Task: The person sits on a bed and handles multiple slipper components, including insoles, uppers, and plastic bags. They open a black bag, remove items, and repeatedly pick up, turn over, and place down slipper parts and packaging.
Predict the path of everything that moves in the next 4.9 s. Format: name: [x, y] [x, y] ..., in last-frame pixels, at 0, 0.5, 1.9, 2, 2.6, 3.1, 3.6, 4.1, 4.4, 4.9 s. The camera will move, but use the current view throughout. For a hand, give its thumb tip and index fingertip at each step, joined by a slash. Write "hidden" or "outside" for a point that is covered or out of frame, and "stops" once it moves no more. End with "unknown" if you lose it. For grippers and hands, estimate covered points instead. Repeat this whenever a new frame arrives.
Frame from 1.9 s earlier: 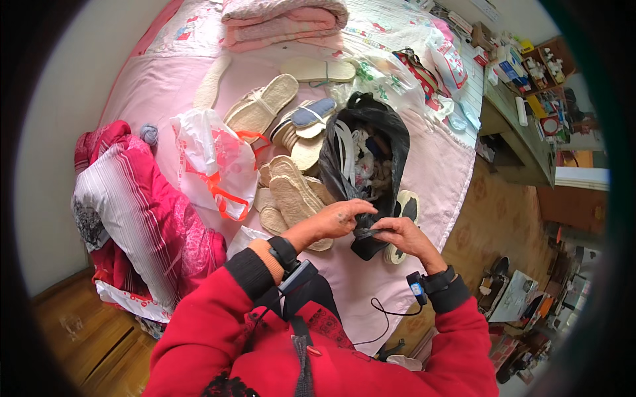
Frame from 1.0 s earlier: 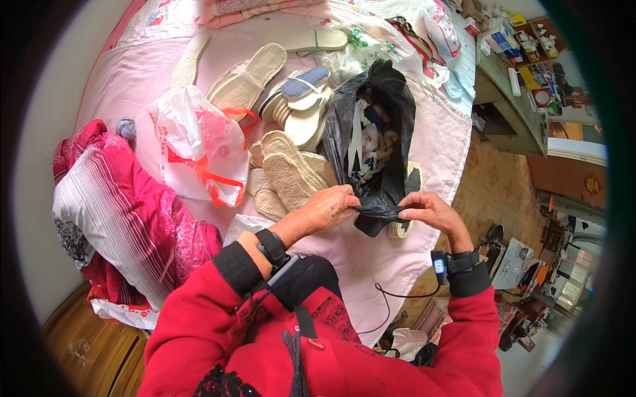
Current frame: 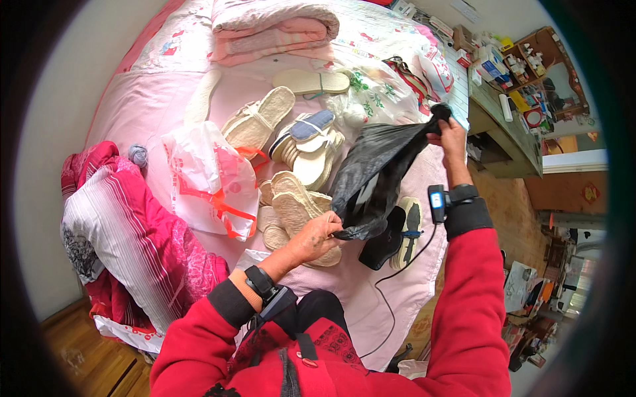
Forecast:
black plastic bag: [376, 174] [413, 167] [394, 148] stops
white and red plastic bag: [211, 179] [211, 179] [211, 179] [212, 178] [208, 185] [192, 170] stops
white string: [312, 126] [312, 126] [312, 126] [312, 126] [312, 126] [312, 126] [312, 126] [299, 123] [287, 123] [287, 123]
left hand: [337, 244]/[342, 235] [346, 203]/[351, 195] [219, 193]/[216, 187] [218, 193]/[215, 188] [214, 187]/[212, 188] [257, 181]/[255, 166] [303, 195]/[300, 179] [274, 162]/[270, 148] [254, 143]/[246, 126] [260, 141]/[253, 123]
right hand: [440, 119]/[435, 118] [485, 142]/[479, 135] [348, 200]/[345, 193] [342, 206]/[340, 199] [333, 215]/[335, 206] [335, 155]/[336, 147] [331, 137]/[332, 136] [310, 94]/[311, 85] [311, 141]/[310, 121] [314, 153]/[327, 124]

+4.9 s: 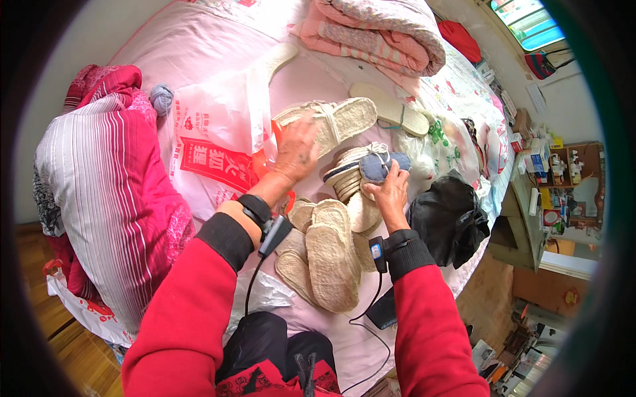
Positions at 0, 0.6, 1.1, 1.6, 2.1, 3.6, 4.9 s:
white and red plastic bag: [221, 145] [221, 145] [221, 145] [221, 145] [221, 145] [243, 72] [207, 96]
white string: [381, 157] [376, 163] [404, 162] [407, 168] [467, 254] [388, 253] [387, 255]
stack of insoles with a small blue one on top: [364, 177] [366, 179] [365, 173] [366, 175] [369, 175] [388, 196] [388, 196]
left hand: [318, 150]/[320, 127] [363, 185]/[359, 171] [350, 193]/[349, 167] [355, 198]/[354, 174] [351, 197]/[353, 177] [163, 66]/[188, 39] [279, 256]/[277, 254]
right hand: [367, 188]/[393, 163] [375, 185]/[380, 176] [440, 187]/[429, 202] [434, 207]/[419, 201] [526, 259]/[515, 257] [366, 264]/[365, 252] [398, 251]/[396, 248]

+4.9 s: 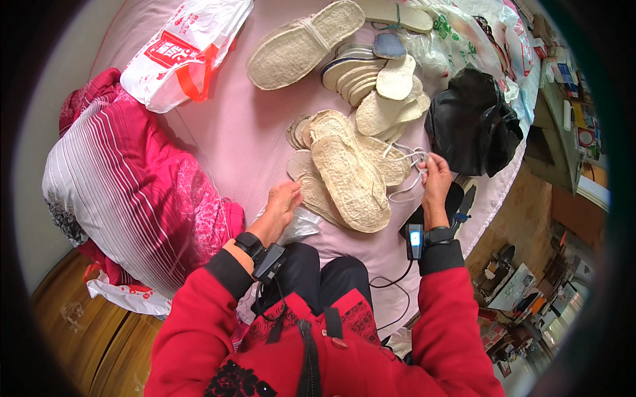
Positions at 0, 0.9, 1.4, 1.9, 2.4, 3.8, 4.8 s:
white string: [409, 164] [390, 161] [404, 155] [413, 166] stops
cream stitched cloth sole: [350, 183] [330, 190] [300, 185] [324, 182] [326, 160] [412, 142] [432, 157]
cream stitched cloth soles: [336, 131] [336, 131] [336, 131] [336, 131] [336, 131] [334, 172] [349, 173]
left hand: [299, 183]/[297, 182] [303, 174]/[317, 173] [297, 171]/[303, 174] [303, 163]/[320, 162] [332, 161]/[335, 158] [328, 163]/[337, 161] [348, 177]/[356, 170]
right hand: [425, 160]/[422, 157] [356, 200]/[354, 201] [389, 176]/[389, 175] [373, 181]/[383, 161] [337, 209]/[337, 179] [428, 165]/[426, 158] [443, 177]/[441, 168]

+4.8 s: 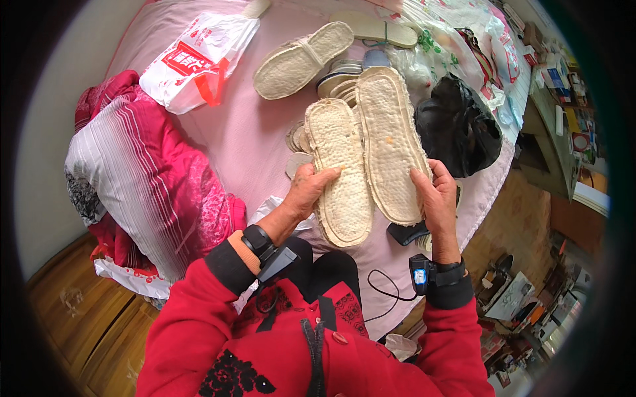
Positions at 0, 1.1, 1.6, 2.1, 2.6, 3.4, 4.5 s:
cream stitched cloth sole: [392, 146] [356, 149] [345, 154] [335, 169] [334, 165] [423, 155] [396, 192]
cream stitched cloth soles: [338, 172] [340, 170] [344, 171] [340, 177] [341, 169] [426, 156] [408, 188]
left hand: [335, 172]/[343, 167] [324, 152]/[338, 154] [322, 148]/[340, 150] [320, 161]/[331, 160] [327, 159]/[330, 153] [303, 172]/[300, 167] [299, 171]/[297, 166]
right hand: [415, 170]/[415, 163] [366, 188]/[370, 169] [353, 194]/[353, 177] [351, 184]/[364, 165] [344, 191]/[350, 171] [422, 181]/[438, 168] [449, 153]/[465, 140]

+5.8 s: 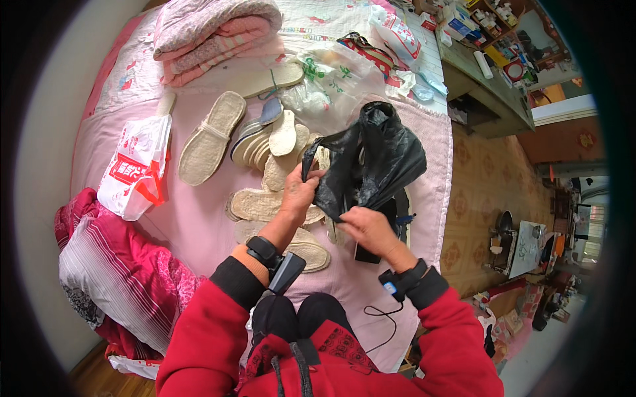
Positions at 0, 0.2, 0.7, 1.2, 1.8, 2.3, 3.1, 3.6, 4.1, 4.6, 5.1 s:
black plastic bag: [370, 161] [365, 160] [359, 162] [365, 157] [355, 126] [349, 135] [366, 142] [358, 136] [348, 135] [332, 134] [332, 131]
small clear plastic packet: hidden [364, 148] [364, 148] [364, 148] [364, 148] [364, 148] [364, 148] [364, 148] [369, 129] [376, 136] [374, 142]
left hand: [320, 178]/[317, 158] [313, 173]/[320, 166] [308, 185]/[317, 187] [310, 190]/[321, 197] [323, 196]/[327, 207] [318, 200]/[323, 207] [330, 199]/[332, 208] [314, 179]/[318, 185] [303, 180]/[306, 177] [301, 172]/[304, 169] [297, 175]/[301, 172]
right hand: [345, 223]/[345, 217] [384, 168]/[390, 160] [418, 146]/[419, 146] [461, 146]/[451, 142] [484, 90]/[474, 79] [458, 114]/[453, 106] [459, 150]/[459, 144] [381, 180]/[373, 169] [368, 142]/[369, 137] [381, 146]/[383, 143] [342, 136]/[351, 118]

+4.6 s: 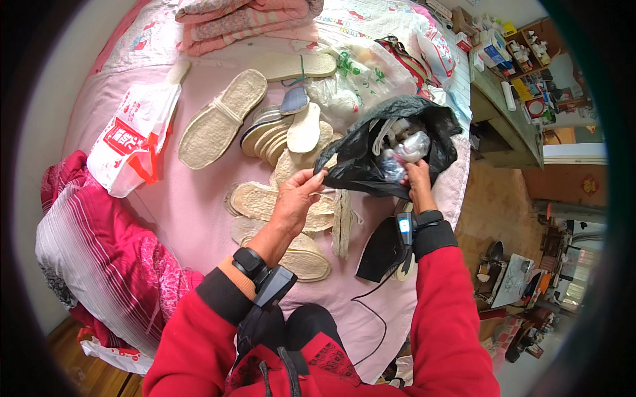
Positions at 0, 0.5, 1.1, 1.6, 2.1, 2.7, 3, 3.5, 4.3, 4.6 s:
black plastic bag: [390, 147] [396, 145] [393, 147] [390, 145] [397, 148] [412, 144] [402, 147] [398, 158] [400, 154] [413, 153]
black slipper uppers with white trim: [383, 136] [391, 133] [398, 130] [374, 142] [393, 140] [317, 139] [259, 171] stops
left hand: [322, 176]/[325, 173] [316, 179]/[321, 175] [315, 177]/[319, 175] [313, 190]/[317, 189] [314, 195]/[318, 194] [314, 190]/[315, 186] [310, 189]/[311, 185] [316, 196]/[314, 192] [311, 189]/[311, 178] [325, 194]/[328, 182]
right hand: [402, 161]/[405, 157] [365, 142]/[377, 125] [383, 157]/[382, 145] [365, 135]/[372, 137] [390, 147]/[387, 148] [334, 171]/[326, 145] [372, 167]/[370, 151] [442, 166]/[467, 167] [451, 160]/[451, 158] [485, 152]/[487, 145]

